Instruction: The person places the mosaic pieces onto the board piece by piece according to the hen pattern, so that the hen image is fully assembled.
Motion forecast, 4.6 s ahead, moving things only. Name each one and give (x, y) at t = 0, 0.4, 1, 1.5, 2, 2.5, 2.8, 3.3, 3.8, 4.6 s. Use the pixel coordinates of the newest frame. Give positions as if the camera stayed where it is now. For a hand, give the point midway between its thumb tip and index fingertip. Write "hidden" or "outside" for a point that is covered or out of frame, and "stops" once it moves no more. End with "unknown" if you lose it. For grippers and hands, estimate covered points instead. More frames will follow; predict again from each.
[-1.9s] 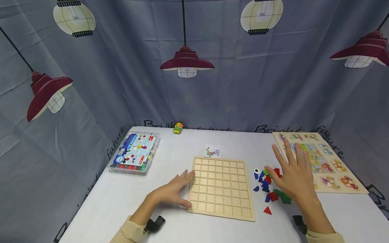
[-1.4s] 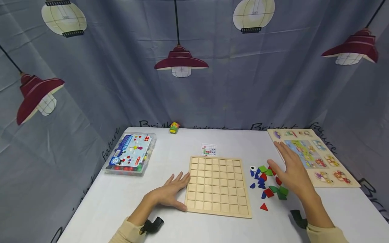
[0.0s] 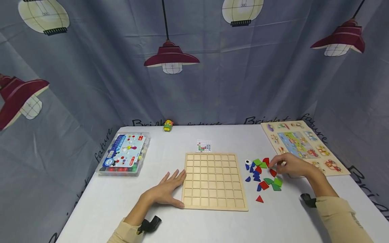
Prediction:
red quarter-circle mosaic piece: (273, 173) (275, 173) (276, 174) (273, 171) (262, 167) (249, 166) (240, 165) (222, 162) (209, 161) (197, 163)
right hand: (278, 171) (276, 176) (279, 177) (276, 174) (265, 170) (252, 168) (244, 167) (226, 164) (213, 163) (200, 166)

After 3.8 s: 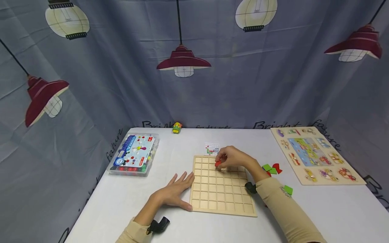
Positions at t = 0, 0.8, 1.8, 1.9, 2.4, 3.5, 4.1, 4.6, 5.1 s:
red quarter-circle mosaic piece: (218, 163) (205, 165) stops
right hand: (221, 166) (209, 169) (209, 169) (209, 168) (227, 168) (251, 168) (261, 167) stops

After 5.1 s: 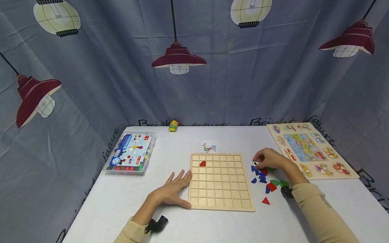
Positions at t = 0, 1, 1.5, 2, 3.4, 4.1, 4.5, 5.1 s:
white eye mosaic piece: (256, 163) (240, 162) (228, 164) (213, 166) (202, 170) stops
right hand: (258, 166) (243, 163) (231, 166) (216, 169) (205, 173) (206, 173) (211, 169) (229, 168)

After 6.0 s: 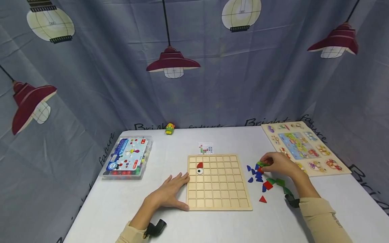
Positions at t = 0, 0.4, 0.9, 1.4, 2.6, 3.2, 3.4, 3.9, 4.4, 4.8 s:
red triangle mosaic piece: (272, 166) (272, 166) (272, 165) (272, 165) (255, 163) (237, 164) (231, 164) (218, 167) (204, 170) (195, 170)
right hand: (265, 167) (275, 169) (275, 169) (275, 169) (260, 167) (241, 166) (235, 167) (223, 170) (208, 173) (201, 174)

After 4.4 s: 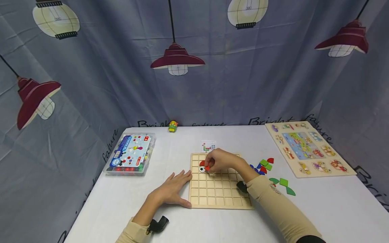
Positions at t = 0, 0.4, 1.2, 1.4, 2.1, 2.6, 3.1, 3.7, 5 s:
red triangle mosaic piece: (207, 168) (198, 169) stops
right hand: (211, 171) (204, 172) (200, 172) (200, 172) (201, 172) (201, 171) (208, 171) (226, 170) (262, 163)

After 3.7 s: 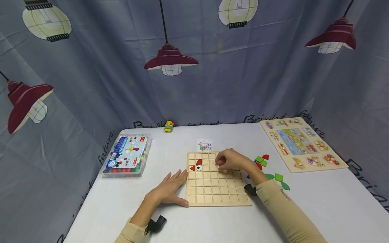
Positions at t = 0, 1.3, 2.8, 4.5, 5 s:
light green square mosaic piece: (260, 159) hidden (262, 158) (229, 162) (217, 169)
right hand: (222, 168) (257, 160) (265, 161) (233, 165) (221, 171)

